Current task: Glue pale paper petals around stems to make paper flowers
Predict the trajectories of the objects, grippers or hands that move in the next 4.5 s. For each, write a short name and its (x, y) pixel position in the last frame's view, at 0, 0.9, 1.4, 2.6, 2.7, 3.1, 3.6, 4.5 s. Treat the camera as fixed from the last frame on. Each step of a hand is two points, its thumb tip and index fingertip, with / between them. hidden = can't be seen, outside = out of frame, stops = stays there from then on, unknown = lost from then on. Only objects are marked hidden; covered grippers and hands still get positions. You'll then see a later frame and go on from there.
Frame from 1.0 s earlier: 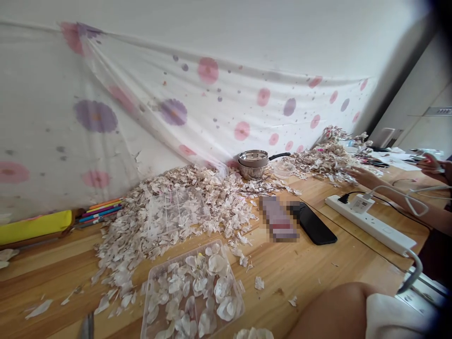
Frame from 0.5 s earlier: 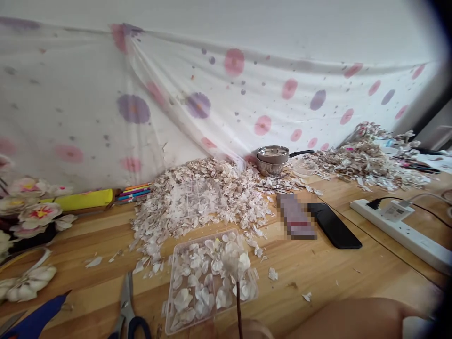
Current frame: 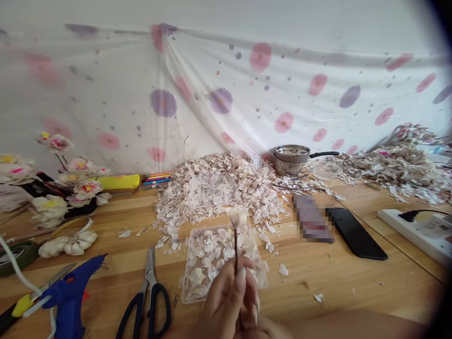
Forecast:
pale paper flower on a brown stem: (237, 220) (234, 230) (236, 232) (240, 238) (240, 239) (241, 243) (244, 243) (245, 245)
left hand: (245, 275)/(256, 273) (243, 260)/(245, 278) (245, 261)/(251, 269) (251, 271)/(256, 291) (250, 271)/(256, 294) (247, 285)/(252, 309) (248, 278)/(256, 307) (251, 279)/(258, 307)

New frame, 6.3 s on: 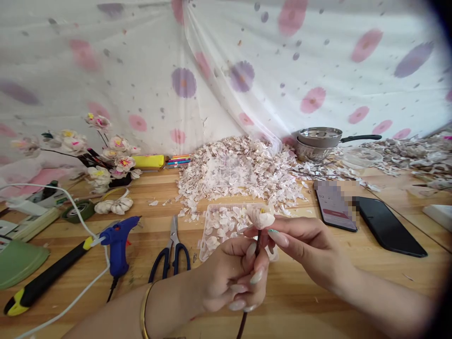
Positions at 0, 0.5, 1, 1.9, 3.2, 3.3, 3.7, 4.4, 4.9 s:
pale paper flower on a brown stem: (261, 220) (265, 232) (280, 271) (271, 245) (271, 233) (269, 239) (249, 268) (239, 230) (229, 191)
left hand: (262, 256)/(255, 279) (264, 260)/(261, 286) (266, 263)/(262, 288) (282, 277)/(276, 287) (264, 267)/(273, 272) (264, 268)/(272, 274) (246, 247)/(257, 252) (246, 240)/(230, 244) (247, 233)/(226, 231)
right hand: (269, 238)/(258, 250) (272, 253)/(252, 257) (289, 281)/(256, 261) (265, 240)/(276, 255) (248, 264)/(239, 267) (249, 264)/(240, 267) (252, 261)/(240, 217) (224, 241)/(210, 252) (225, 223)/(221, 208)

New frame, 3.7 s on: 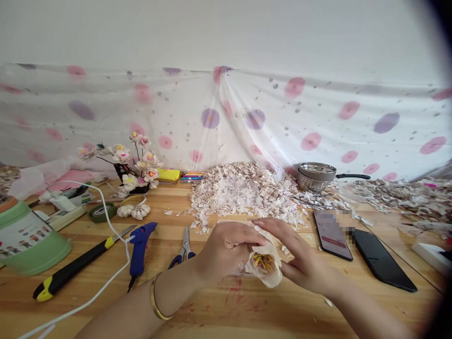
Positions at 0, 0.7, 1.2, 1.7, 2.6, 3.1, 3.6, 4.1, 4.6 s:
pale paper flower on a brown stem: (265, 264) (259, 233) (251, 205) (260, 215) (266, 266) (269, 276) (206, 179) (219, 197) (236, 205)
left hand: (263, 247)/(271, 251) (263, 242)/(251, 244) (264, 237)/(246, 236) (268, 246)/(252, 243) (270, 260)/(255, 274) (268, 265)/(240, 269) (219, 196)/(217, 197) (226, 210)/(224, 218) (244, 229)/(247, 237)
right hand: (265, 263)/(259, 225) (250, 238)/(241, 244) (249, 227)/(243, 218) (254, 229)/(250, 231) (269, 265)/(253, 244) (272, 273)/(254, 264) (291, 191)/(295, 191) (302, 227)/(307, 220) (238, 267)/(229, 269)

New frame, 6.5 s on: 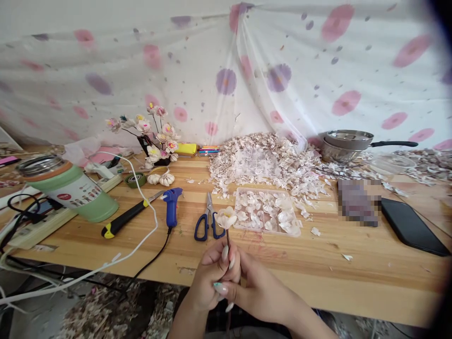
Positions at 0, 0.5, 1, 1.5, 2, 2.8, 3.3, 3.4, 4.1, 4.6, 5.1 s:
pale paper flower on a brown stem: (226, 219) (213, 226) (226, 218) (233, 217) (245, 204) (259, 211) (258, 212) stops
left hand: (229, 254)/(228, 266) (225, 244)/(227, 249) (234, 239)/(239, 242) (237, 237)/(242, 239) (247, 233)/(253, 239) (261, 236)/(261, 245) (261, 233)/(263, 243) (260, 230)/(263, 246) (263, 221)/(258, 258) (260, 221)/(255, 264) (260, 227)/(255, 269)
right hand: (216, 289)/(217, 275) (305, 241)/(306, 251) (274, 210)/(263, 208) (263, 216)/(262, 214) (273, 198)/(269, 200) (274, 212)/(277, 211) (272, 212)/(274, 211) (271, 213)/(274, 212) (271, 219)/(273, 217) (273, 219)/(274, 213) (273, 223)/(274, 217)

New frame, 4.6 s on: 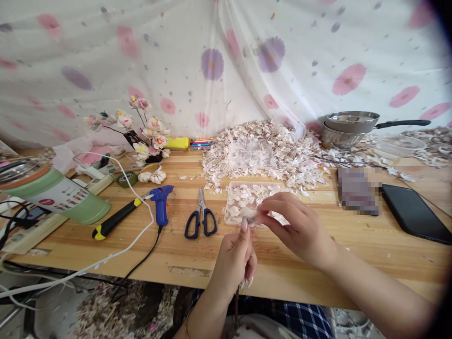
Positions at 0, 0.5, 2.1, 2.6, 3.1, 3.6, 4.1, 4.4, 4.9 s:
pale paper flower on a brown stem: (246, 210) (248, 212) hidden (248, 219) (241, 216) (183, 220) (167, 226) (161, 229) (166, 226)
small pale paper petal: (251, 218) (252, 222) hidden (250, 225) (259, 208) (230, 245) (227, 248) stops
right hand: (260, 217)/(259, 212) (259, 222)/(259, 217) (266, 273)/(272, 255) (253, 225)/(257, 218) (263, 208)/(268, 213) (230, 241)/(237, 248) (226, 221)/(226, 225) (165, 213)/(175, 213) (155, 203)/(162, 203)

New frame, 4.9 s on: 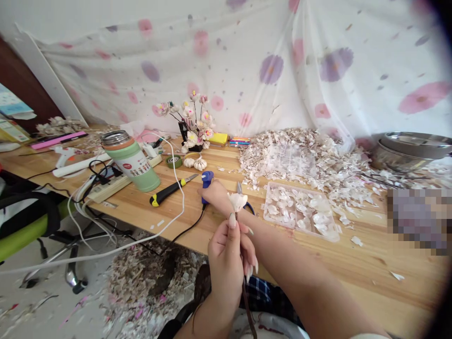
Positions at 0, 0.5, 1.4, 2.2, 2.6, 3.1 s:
pale paper flower on a brown stem: (237, 203) (256, 201) (277, 209) stops
blue hot glue gun: (207, 182) (336, 217) (311, 256) (310, 256) (312, 255) (314, 255)
left hand: (233, 218)/(246, 234) (254, 210)/(260, 229) (281, 213)/(279, 234) stops
right hand: (202, 186)/(206, 188) (303, 221)/(301, 217) (293, 254)/(303, 266) stops

